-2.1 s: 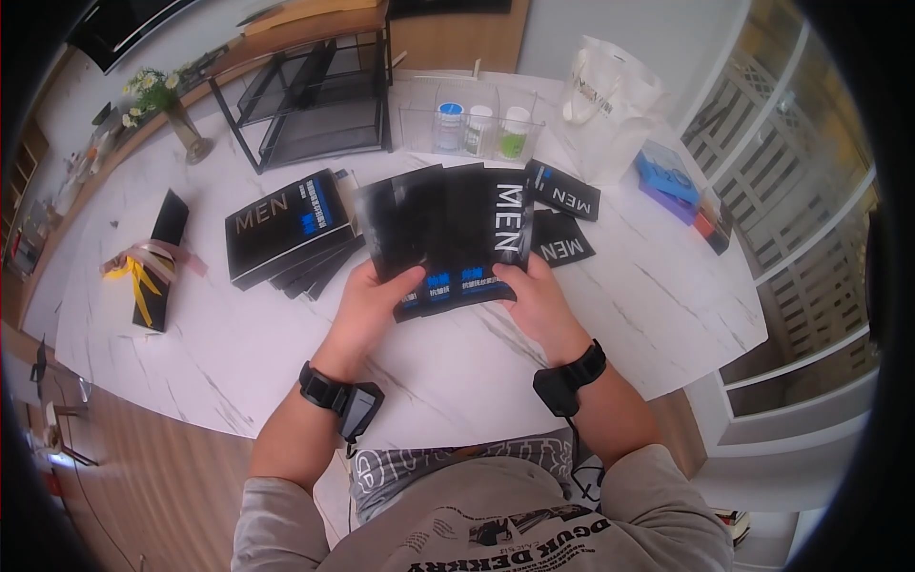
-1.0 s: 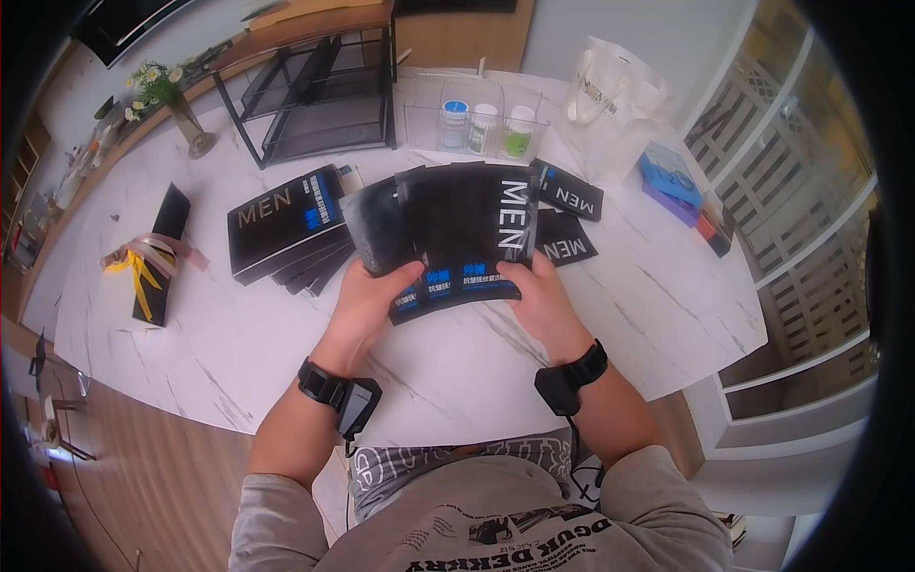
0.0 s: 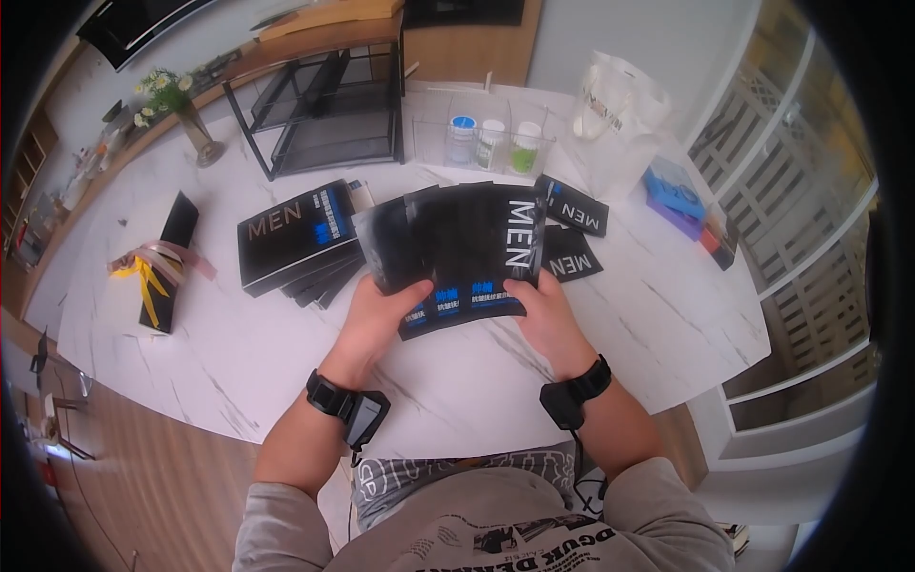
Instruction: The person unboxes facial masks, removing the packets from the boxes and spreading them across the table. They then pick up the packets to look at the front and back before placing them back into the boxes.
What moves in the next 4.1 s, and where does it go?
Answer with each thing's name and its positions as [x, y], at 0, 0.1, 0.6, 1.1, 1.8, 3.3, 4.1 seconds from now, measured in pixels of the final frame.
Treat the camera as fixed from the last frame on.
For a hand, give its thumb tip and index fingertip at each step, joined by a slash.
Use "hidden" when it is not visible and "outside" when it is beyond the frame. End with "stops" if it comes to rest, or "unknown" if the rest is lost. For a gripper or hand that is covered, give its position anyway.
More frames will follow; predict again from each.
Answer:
bunch of black MEN mask packets: [452, 255] [451, 254] [451, 255] [452, 255] [462, 289] [482, 267] [467, 251]
left hand: [426, 285]/[425, 264] [427, 286]/[426, 264] [427, 285]/[427, 265] [428, 283]/[429, 266] [448, 317]/[452, 295] [445, 298]/[465, 298] [436, 290]/[444, 273]
right hand: [508, 284]/[501, 265] [508, 285]/[501, 266] [505, 283]/[498, 269] [504, 287]/[498, 265] [476, 310]/[473, 287] [484, 303]/[477, 271] [499, 279]/[494, 259]

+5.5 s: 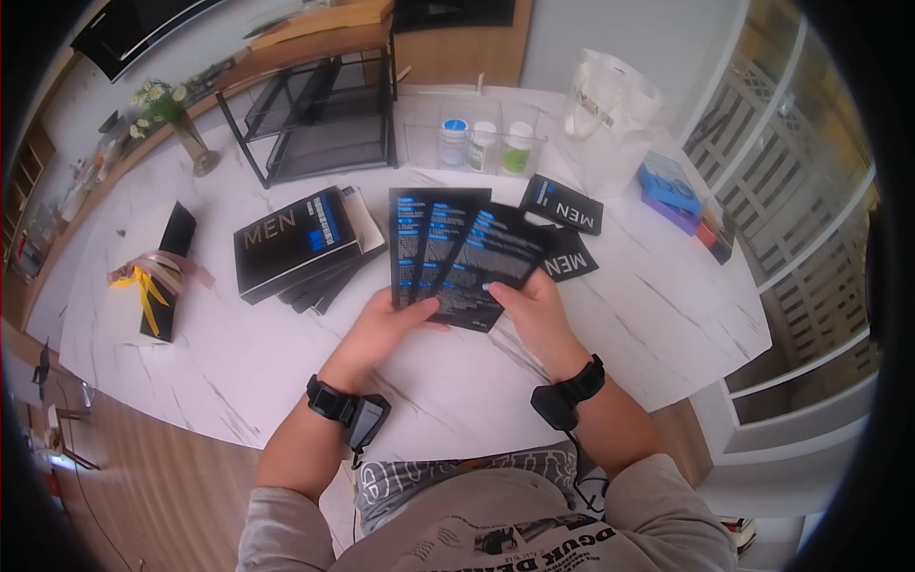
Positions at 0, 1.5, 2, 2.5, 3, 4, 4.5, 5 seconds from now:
bunch of black MEN mask packets: [460, 257] [472, 273] [458, 261] [494, 271] [472, 287] [470, 285] [487, 265] [510, 248]
black MEN mask box: [295, 239] [295, 239] [295, 239] [295, 239] [295, 239] [295, 239] [300, 234] [383, 256]
left hand: [433, 305]/[443, 291] [451, 320]/[457, 304] [447, 317]/[453, 296] [445, 314]/[434, 257] [444, 322]/[446, 289] [424, 311]/[424, 284] [282, 292]/[280, 208] [347, 332]/[375, 224]
right hand: [494, 287]/[488, 260] [495, 279]/[490, 259] [466, 303]/[504, 242] [476, 306]/[476, 277] [467, 310]/[468, 293] [492, 286]/[481, 290] [514, 268]/[503, 268] [534, 255]/[520, 264]

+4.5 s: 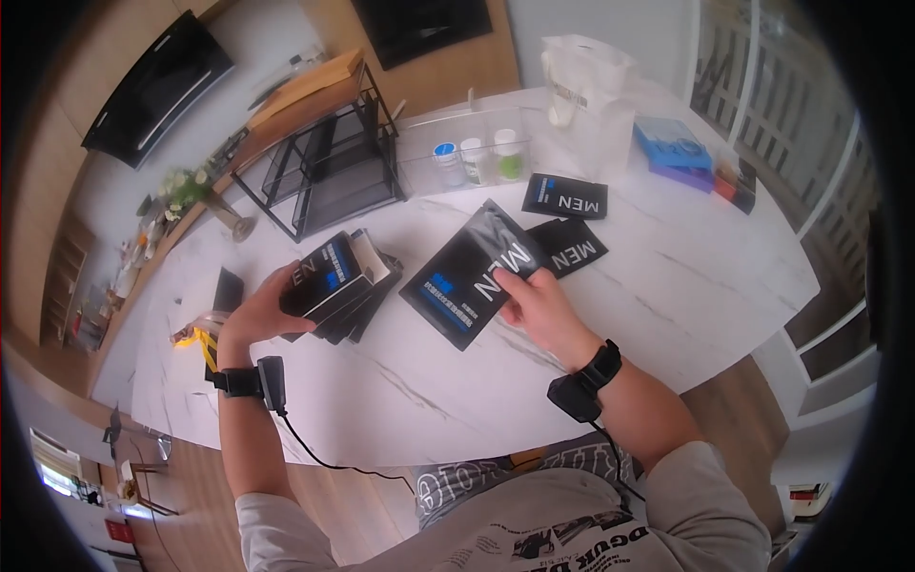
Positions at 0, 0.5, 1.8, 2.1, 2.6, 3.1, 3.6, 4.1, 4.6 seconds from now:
bunch of black MEN mask packets: [473, 275] [494, 254] hidden hidden hidden hidden hidden hidden hidden
black MEN mask box: [320, 279] [382, 285] [419, 295] [390, 282] [325, 277] stops
pair of black MEN mask packets: [563, 246] [563, 246] [563, 246] [563, 246] [538, 255] [499, 294] [495, 321] [492, 313] [475, 280]
left hand: [310, 328]/[298, 261] [359, 353]/[361, 261] [405, 356]/[392, 277] [379, 346]/[357, 272] [317, 301]/[303, 256] [453, 324]/[449, 296] [465, 341]/[448, 294] [460, 341]/[464, 325] [449, 319]/[452, 302]
right hand: [499, 272]/[491, 274] [518, 256]/[509, 267] [488, 296]/[477, 270] [489, 291]/[478, 269] [548, 241]/[550, 229] [506, 314]/[502, 276] [499, 307]/[490, 270] [497, 291]/[491, 254] [475, 304]/[471, 290]

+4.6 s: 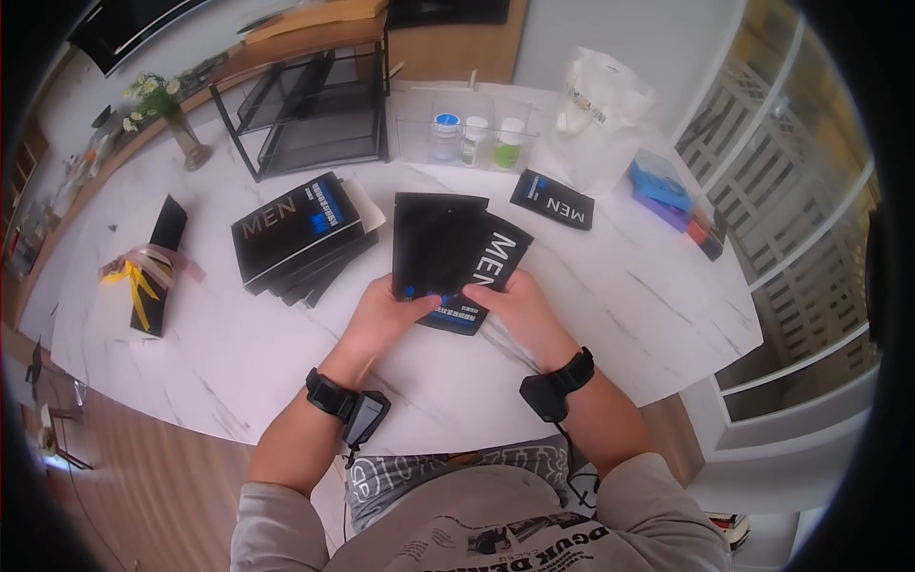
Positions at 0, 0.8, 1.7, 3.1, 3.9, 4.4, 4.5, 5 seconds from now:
pair of black MEN mask packets: [456, 262] [459, 248] [456, 244] [448, 238] [444, 239] [441, 239] [440, 239] [416, 237]
black MEN mask packet: [552, 199] [552, 199] [552, 199] [552, 199] [541, 205] [539, 246] [550, 247] [472, 251]
black MEN mask packet: hidden hidden hidden hidden hidden [533, 276] [560, 246] [560, 246]
left hand: [436, 300]/[441, 282] [436, 297]/[443, 286] [434, 298]/[443, 284] [431, 288]/[436, 280] stops
right hand: [468, 289]/[464, 272] [486, 270]/[473, 260] [473, 277]/[466, 264] [497, 262]/[484, 258] [546, 229]/[556, 221] [583, 259]/[558, 253] [591, 255]/[556, 247] [504, 261]/[469, 250]

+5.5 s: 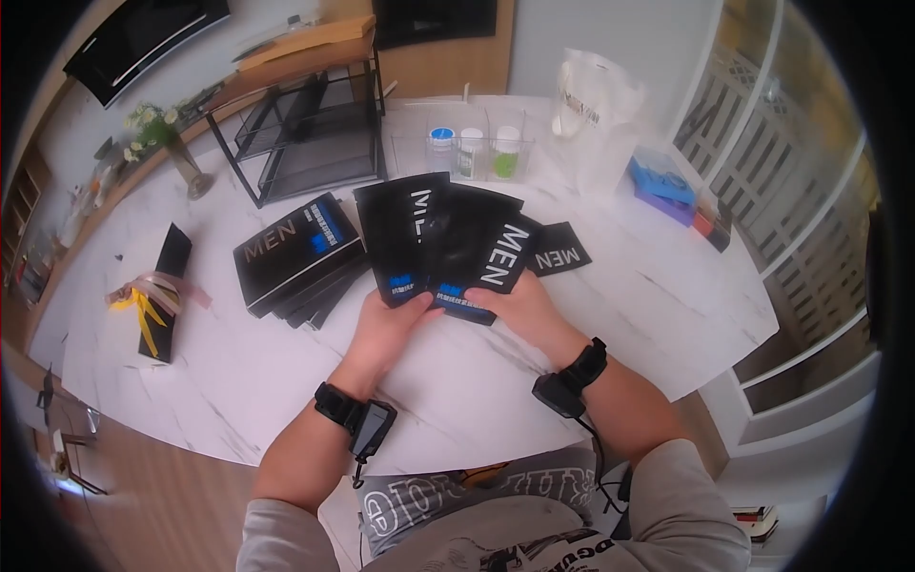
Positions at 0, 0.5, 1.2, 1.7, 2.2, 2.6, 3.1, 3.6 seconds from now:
right hand: [470, 293]/[468, 269] [485, 283]/[478, 266] stops

